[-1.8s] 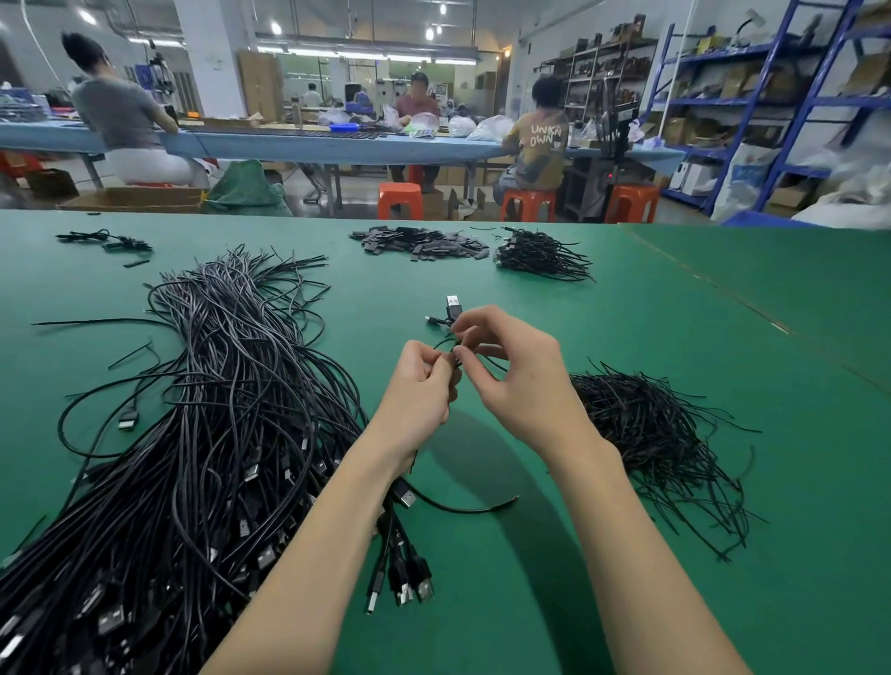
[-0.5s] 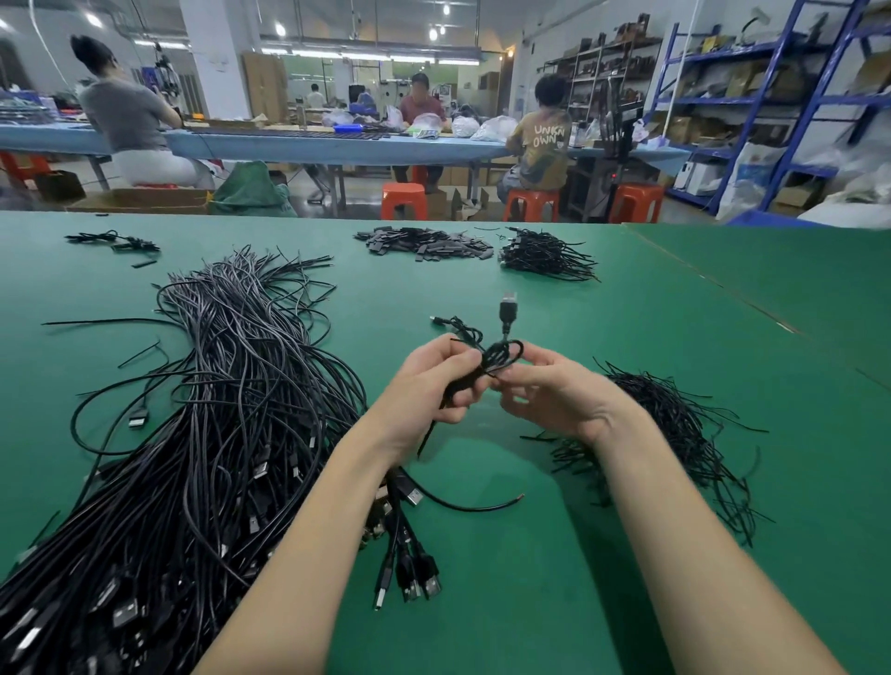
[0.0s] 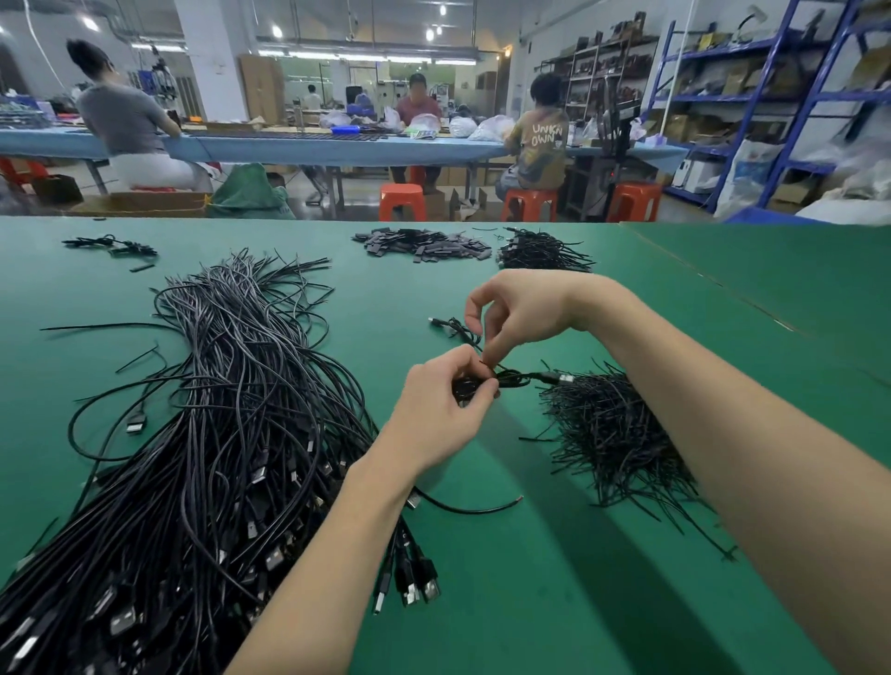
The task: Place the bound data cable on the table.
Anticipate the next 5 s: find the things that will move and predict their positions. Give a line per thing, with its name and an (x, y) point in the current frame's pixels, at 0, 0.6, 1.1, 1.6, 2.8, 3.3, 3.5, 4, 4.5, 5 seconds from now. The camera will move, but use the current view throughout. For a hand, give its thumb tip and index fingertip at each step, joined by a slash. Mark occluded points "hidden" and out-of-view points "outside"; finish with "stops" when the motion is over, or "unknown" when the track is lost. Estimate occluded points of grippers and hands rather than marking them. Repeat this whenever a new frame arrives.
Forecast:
black USB data cable: (490, 380) (443, 358) (433, 363) (454, 360) (448, 349) (436, 340) (443, 345) stops
black twist tie: (491, 370) (455, 350) (446, 348) (466, 329) (470, 351) (452, 341) (456, 349) (460, 342) (462, 348) (462, 350)
left hand: (492, 383)/(487, 388) (454, 355)/(456, 346) (444, 362)/(448, 345) (448, 340)/(462, 335) (456, 345)/(453, 332) (447, 336)/(434, 323) (446, 339)/(440, 325) (451, 343)/(445, 326) (457, 346)/(453, 331) (452, 345)/(449, 333)
right hand: (482, 365)/(481, 339) (473, 352)/(462, 341) (449, 350)/(447, 351) (468, 338)/(470, 336) (462, 348)/(465, 348) (470, 346)/(473, 321) (455, 362)/(457, 343) (454, 360)/(457, 351) (455, 349)/(463, 361) (466, 358)/(467, 348)

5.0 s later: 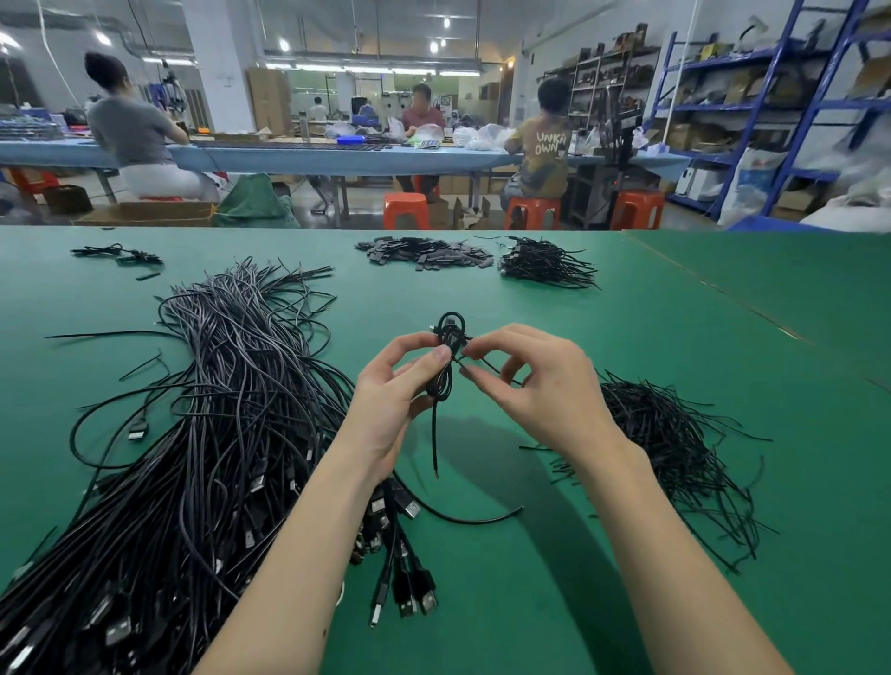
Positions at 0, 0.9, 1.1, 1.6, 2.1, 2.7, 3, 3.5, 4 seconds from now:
black USB data cable: (444, 358) (442, 359) (443, 356) (439, 357) (438, 359) (449, 368) (446, 354) (447, 356) (444, 340)
left hand: (451, 354)/(447, 342) (449, 352)/(442, 341) (453, 352)/(446, 338) (448, 350)/(439, 341) (444, 354)/(439, 341) (450, 360)/(440, 350) (450, 365)/(442, 356) (447, 380)/(441, 386) (449, 385)/(448, 390)

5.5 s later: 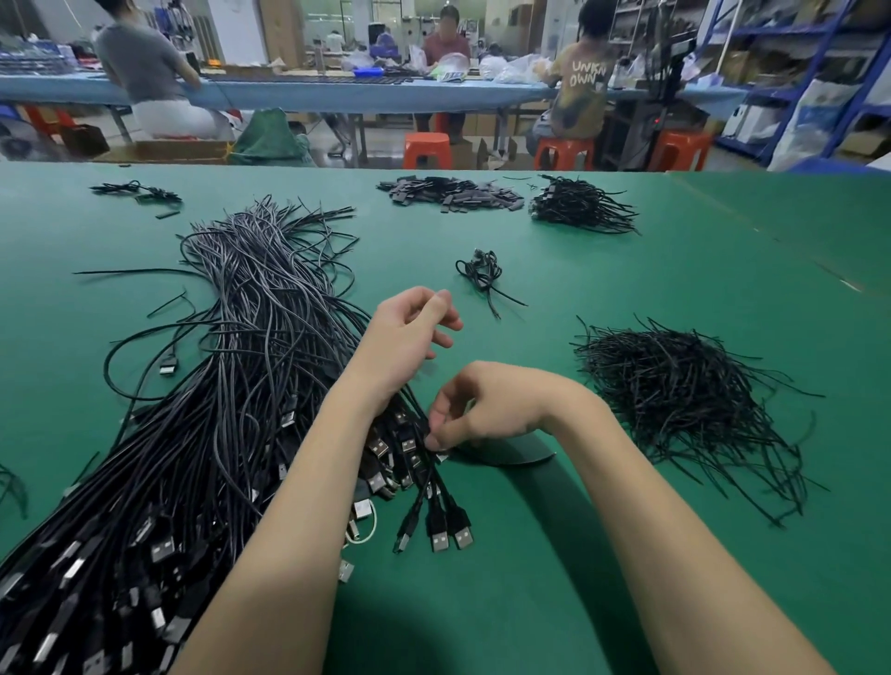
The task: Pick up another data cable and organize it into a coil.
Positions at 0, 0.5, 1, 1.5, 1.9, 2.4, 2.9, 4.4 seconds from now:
black USB data cable: (422, 434) (418, 425) (464, 364) (496, 328) (508, 325) (565, 362) (586, 378) (487, 330)
left hand: (444, 291)/(453, 318) (441, 292)/(447, 320) (471, 302)/(475, 332) (553, 302)/(553, 355) (485, 264)/(521, 261) (467, 256)/(502, 258) (444, 254)/(462, 256) (494, 275)/(544, 310)
right hand: (426, 442)/(436, 434) (419, 456)/(428, 433) (494, 378)/(491, 380) (612, 205)/(570, 269) (522, 364)/(482, 333) (572, 360)/(528, 369) (594, 377)/(574, 395) (563, 303)/(563, 291)

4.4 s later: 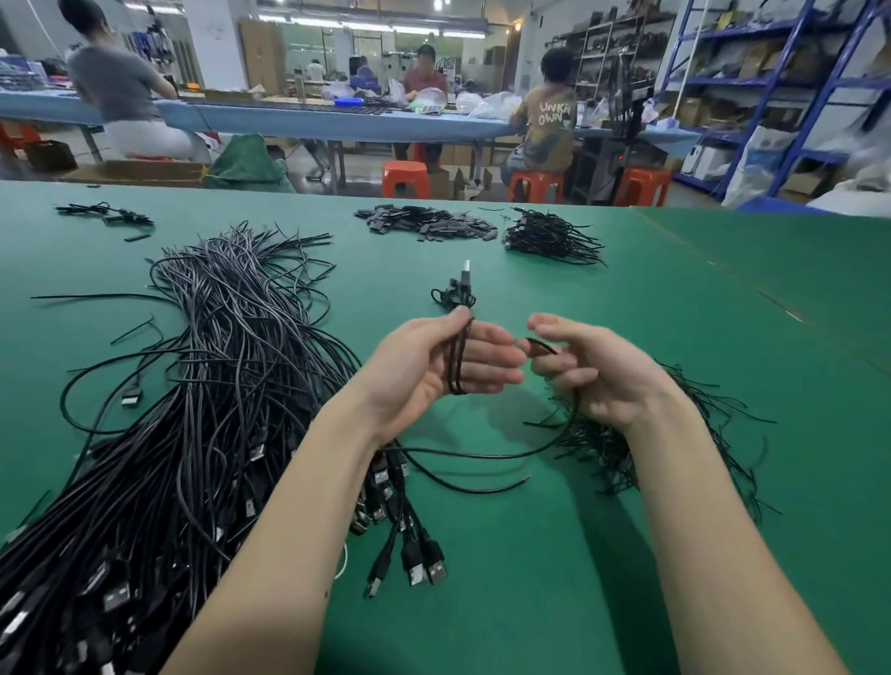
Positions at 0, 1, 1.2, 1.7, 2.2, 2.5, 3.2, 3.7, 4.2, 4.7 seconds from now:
black USB data cable: (459, 362) (453, 341) (474, 363) (441, 337) (443, 330) (451, 337) (470, 340) (478, 340) (474, 336) (496, 341)
left hand: (466, 310)/(513, 345) (441, 295)/(488, 310) (479, 323)/(518, 353) (422, 300)/(465, 298) (425, 290)/(452, 298) (434, 292)/(450, 312) (457, 315)/(482, 325) (470, 329)/(486, 337) (463, 342)/(476, 338) (476, 328)/(480, 338)
right hand: (531, 336)/(531, 324) (522, 369)/(524, 350) (533, 339)/(533, 327) (474, 353)/(467, 361) (484, 362)/(489, 357) (473, 353)/(469, 342) (483, 317)/(485, 313) (494, 313)/(491, 318) (467, 308)/(469, 313) (505, 301)/(507, 319)

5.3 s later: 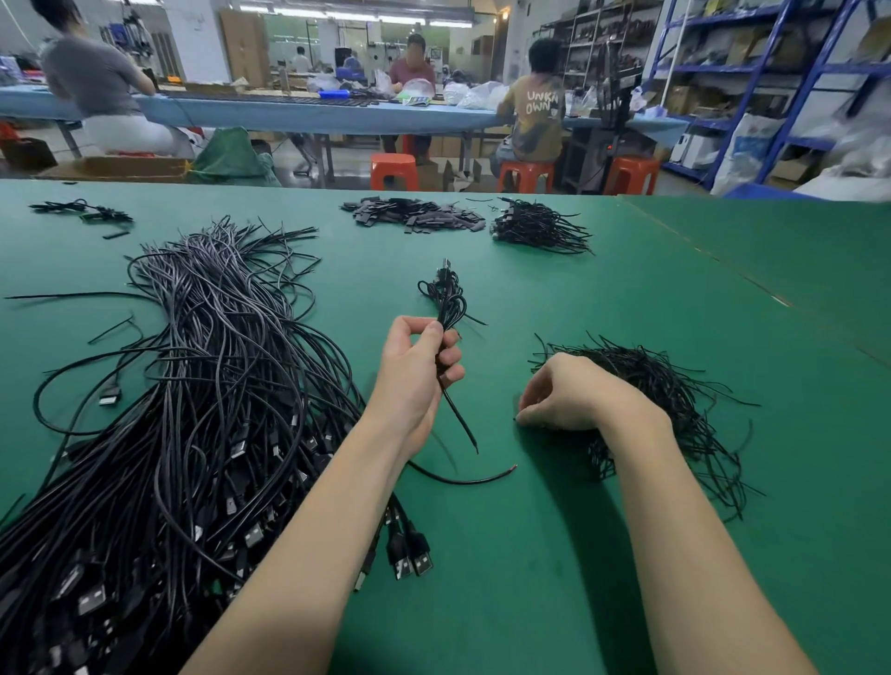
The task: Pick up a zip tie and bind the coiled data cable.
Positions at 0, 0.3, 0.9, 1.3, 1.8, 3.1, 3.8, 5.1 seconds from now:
black USB data cable: (445, 328) (444, 328) (448, 326) (443, 328) (471, 341) (445, 327) (439, 325) (450, 319)
black twist tie: (521, 418) (495, 308) (447, 320) (445, 315) (487, 333) (451, 318) (452, 308) (464, 315)
left hand: (433, 328)/(434, 331) (430, 330)/(430, 332) (439, 326)/(441, 330) (432, 317)/(440, 325) (473, 325)/(462, 339) (460, 330)/(452, 317) (455, 327)/(456, 309) (458, 317)/(451, 297)
right hand: (518, 421)/(523, 420) (495, 315)/(496, 311) (463, 321)/(457, 317) (460, 318)/(460, 315) (492, 339)/(481, 334) (467, 323)/(457, 325) (458, 318)/(459, 319) (481, 316)/(480, 300)

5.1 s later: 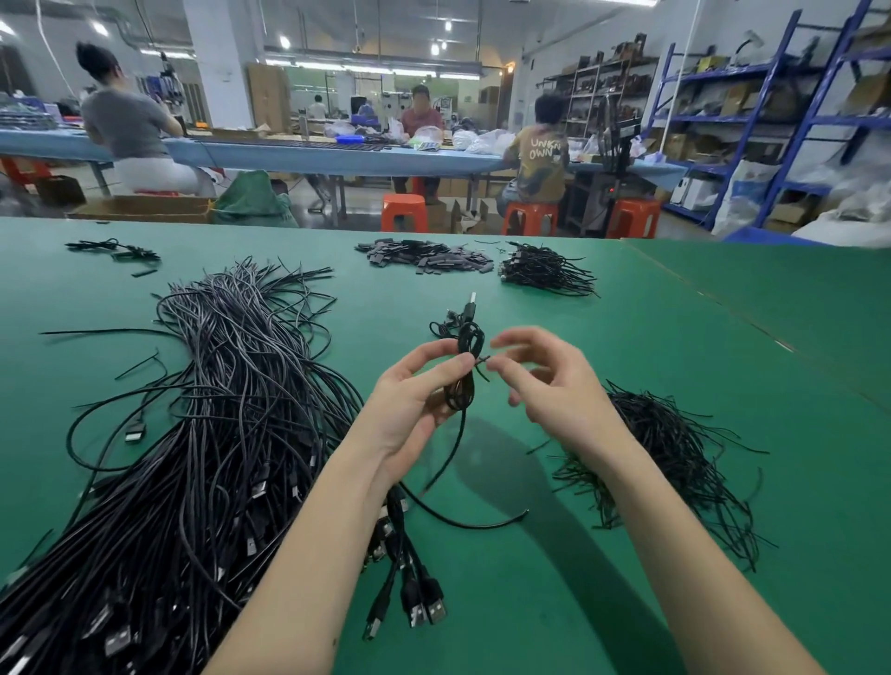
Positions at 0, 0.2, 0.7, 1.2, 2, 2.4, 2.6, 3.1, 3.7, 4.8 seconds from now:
black twist tie: (480, 366) (481, 366) (476, 362) (462, 372) (470, 367) (470, 368) (477, 361) (481, 377) stops
left hand: (473, 365)/(467, 345) (473, 362)/(466, 344) (473, 364)/(462, 342) (458, 367)/(451, 354) (461, 363)/(454, 349) (464, 363)/(455, 348) (473, 367)/(463, 351) (475, 369)/(465, 358) stops
right hand: (494, 363)/(493, 347) (484, 378)/(477, 359) (475, 363)/(478, 368) (462, 380)/(464, 367) (489, 373)/(475, 358) (468, 375)/(472, 366) (472, 368)/(479, 381) (483, 386)/(484, 379) (485, 387)/(482, 363) (476, 384)/(483, 383)

